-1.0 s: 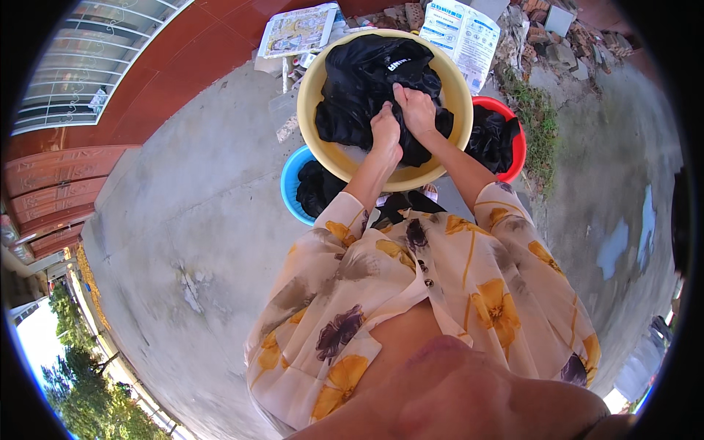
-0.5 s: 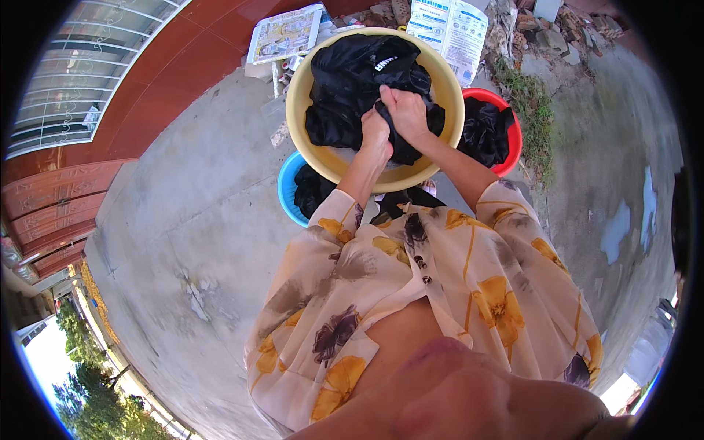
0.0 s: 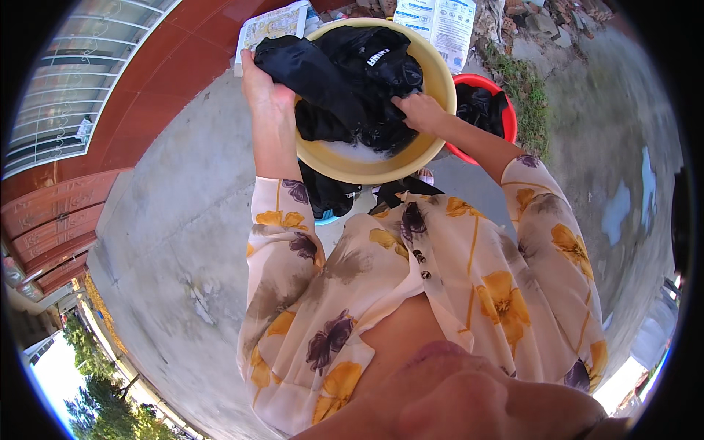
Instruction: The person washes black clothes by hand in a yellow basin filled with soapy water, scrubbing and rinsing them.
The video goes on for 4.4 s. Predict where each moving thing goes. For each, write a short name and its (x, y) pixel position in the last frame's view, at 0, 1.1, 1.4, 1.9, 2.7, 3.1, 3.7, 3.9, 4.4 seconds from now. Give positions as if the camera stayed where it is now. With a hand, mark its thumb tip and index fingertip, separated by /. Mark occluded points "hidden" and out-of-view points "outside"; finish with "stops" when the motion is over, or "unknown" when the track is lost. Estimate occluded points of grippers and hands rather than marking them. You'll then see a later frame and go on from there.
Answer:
black garment with white logo: (350, 84) (353, 79) (357, 81) (356, 83) (363, 90) (357, 98) (377, 83) (382, 76) (363, 95)
left hand: (242, 55)/(264, 43) (358, 89)/(375, 88) (367, 97)/(383, 94) (364, 95)/(378, 94) (309, 58)/(318, 50) (326, 84)/(323, 80) (396, 100)/(385, 97) (387, 83)/(390, 71) (351, 100)/(349, 105)
right hand: (400, 123)/(392, 100) (364, 79)/(377, 86) (372, 85)/(378, 87) (370, 94)/(376, 98) (394, 59)/(385, 60) (380, 83)/(371, 83) (420, 32)/(410, 28) (412, 12)/(400, 5) (392, 75)/(400, 81)

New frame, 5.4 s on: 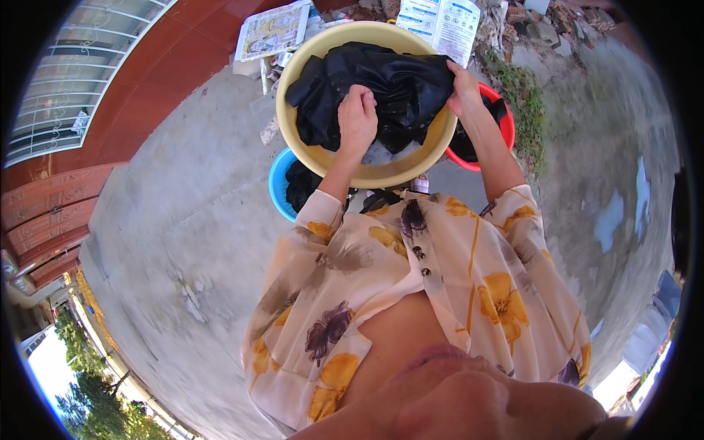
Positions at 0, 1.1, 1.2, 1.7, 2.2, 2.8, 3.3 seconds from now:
left hand: (369, 94)/(369, 96) (367, 94)/(365, 81) (380, 101)/(379, 87) (367, 104)/(365, 107) (377, 114)/(375, 117) (375, 101)/(377, 83) (394, 104)/(389, 89)
right hand: (446, 61)/(437, 58) (393, 109)/(403, 109) (396, 112)/(406, 114) (414, 134)/(421, 133) (409, 141)/(423, 143) (396, 112)/(407, 99) (395, 114)/(398, 110)

